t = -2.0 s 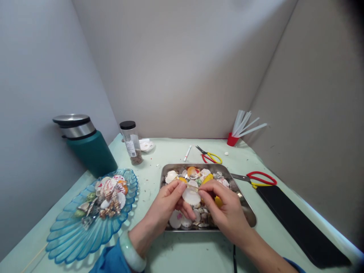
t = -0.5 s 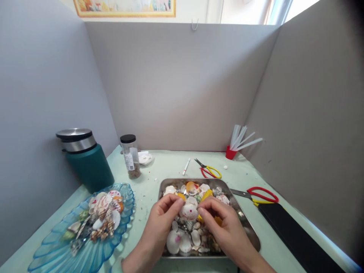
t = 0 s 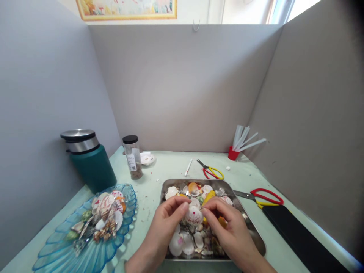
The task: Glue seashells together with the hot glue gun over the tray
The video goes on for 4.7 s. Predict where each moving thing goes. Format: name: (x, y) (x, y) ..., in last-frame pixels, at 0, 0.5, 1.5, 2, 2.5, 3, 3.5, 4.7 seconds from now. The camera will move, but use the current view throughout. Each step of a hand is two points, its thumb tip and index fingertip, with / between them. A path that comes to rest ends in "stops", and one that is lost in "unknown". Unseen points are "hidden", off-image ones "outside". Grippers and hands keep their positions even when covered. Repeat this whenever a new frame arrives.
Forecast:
white scallop shell with pin: (194, 215) (192, 218) (195, 214) (192, 216) (189, 220) (193, 219) stops
left hand: (190, 205)/(190, 204) (199, 219)/(194, 213) (206, 227)/(204, 205) (193, 210)/(199, 219) (187, 201)/(201, 219) (195, 210)/(201, 224) (196, 211)/(198, 225) (194, 206)/(201, 213)
right hand: (204, 209)/(206, 220) (205, 212)/(205, 221) (202, 220)/(197, 219) (205, 212)/(201, 210) (203, 217)/(198, 214) (205, 214)/(201, 214) (202, 217)/(196, 210) (204, 218)/(194, 210)

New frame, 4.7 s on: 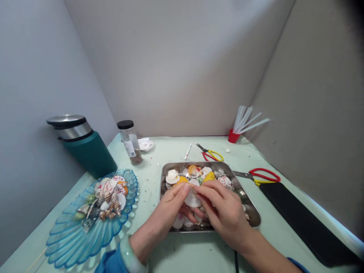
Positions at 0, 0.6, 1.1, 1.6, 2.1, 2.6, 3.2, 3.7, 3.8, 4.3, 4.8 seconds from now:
left hand: (193, 186)/(200, 192) (191, 186)/(199, 196) (194, 190)/(200, 193) (192, 189)/(194, 198) (198, 194)/(201, 197) (197, 192)/(199, 202) (197, 192)/(199, 193) (198, 193)/(198, 194) (198, 192)/(198, 194) (195, 192)/(197, 190) (186, 183)/(198, 186)
right hand: (203, 197)/(194, 189) (203, 198)/(191, 189) (201, 197)/(196, 191) (200, 202)/(197, 195) (202, 196)/(199, 194) (200, 200)/(193, 191) (201, 198)/(196, 190) (202, 198)/(195, 193) (202, 199)/(195, 193) (202, 196)/(200, 192) (204, 195)/(201, 196)

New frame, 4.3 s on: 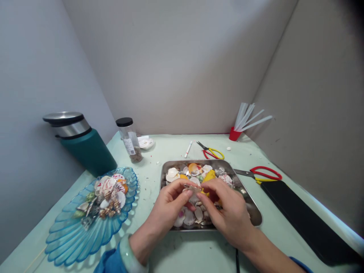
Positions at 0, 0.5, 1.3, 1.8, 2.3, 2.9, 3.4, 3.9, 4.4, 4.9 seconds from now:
white scallop shell with pin: (192, 196) (193, 192) (194, 195) (195, 195) (194, 194) (193, 196) (192, 196) (195, 199) (196, 200) (196, 202)
left hand: (195, 190)/(197, 188) (186, 181)/(198, 184) (195, 193)/(204, 201) (196, 189)/(200, 201) (195, 190)/(197, 202) (195, 191)/(195, 203) (197, 189)/(195, 202) (204, 195)/(201, 206) (204, 197)/(203, 206) (205, 199)/(204, 208)
right hand: (202, 194)/(200, 191) (205, 193)/(201, 194) (205, 195)/(199, 189) (203, 196)/(198, 189) (205, 193)/(202, 196) (204, 195)/(202, 200) (202, 194)/(200, 186) (204, 195)/(196, 190) (205, 191)/(197, 191) (206, 188)/(200, 194)

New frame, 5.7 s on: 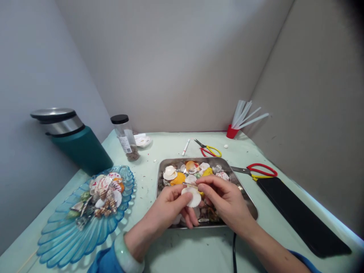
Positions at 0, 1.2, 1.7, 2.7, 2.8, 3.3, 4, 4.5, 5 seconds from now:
left hand: (197, 192)/(197, 202) (194, 188)/(193, 203) (194, 188)/(194, 195) (192, 187)/(188, 188) (193, 187)/(188, 190) (191, 188)/(188, 192) (194, 187)/(191, 185) (195, 188)/(196, 185) (195, 190)/(197, 184)
right hand: (200, 184)/(196, 184) (200, 190)/(201, 198) (200, 191)/(202, 199) (197, 191)/(195, 188) (197, 192)/(195, 189) (198, 192)/(196, 193) (199, 190)/(196, 187) (201, 192)/(195, 189) (201, 191)/(195, 190)

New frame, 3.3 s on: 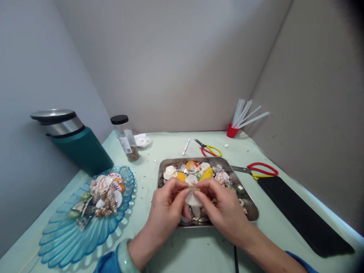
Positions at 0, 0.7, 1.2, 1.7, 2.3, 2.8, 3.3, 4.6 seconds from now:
white scallop shell with pin: (192, 197) (192, 195) (191, 191) (191, 189) (193, 191) (192, 191) (193, 192) (188, 191)
left hand: (191, 188)/(188, 192) (194, 188)/(191, 186) (195, 189)/(196, 185) (195, 190)/(197, 185) (195, 186)/(199, 185) (193, 185)/(198, 185) (192, 184)/(199, 187) (192, 186)/(190, 197)

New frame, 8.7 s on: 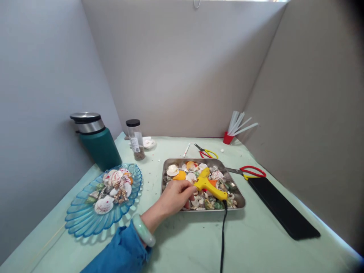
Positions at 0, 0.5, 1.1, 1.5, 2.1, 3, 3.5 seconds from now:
yellow hot glue gun: (207, 184) (207, 184) (217, 170) (234, 164) (237, 168) (236, 166) (231, 167)
left hand: (196, 188)/(194, 198) (190, 182)/(193, 183) (194, 192)/(190, 190) (191, 183)/(190, 182) (197, 178)/(199, 177) (202, 190)/(199, 191) (204, 189)/(198, 191)

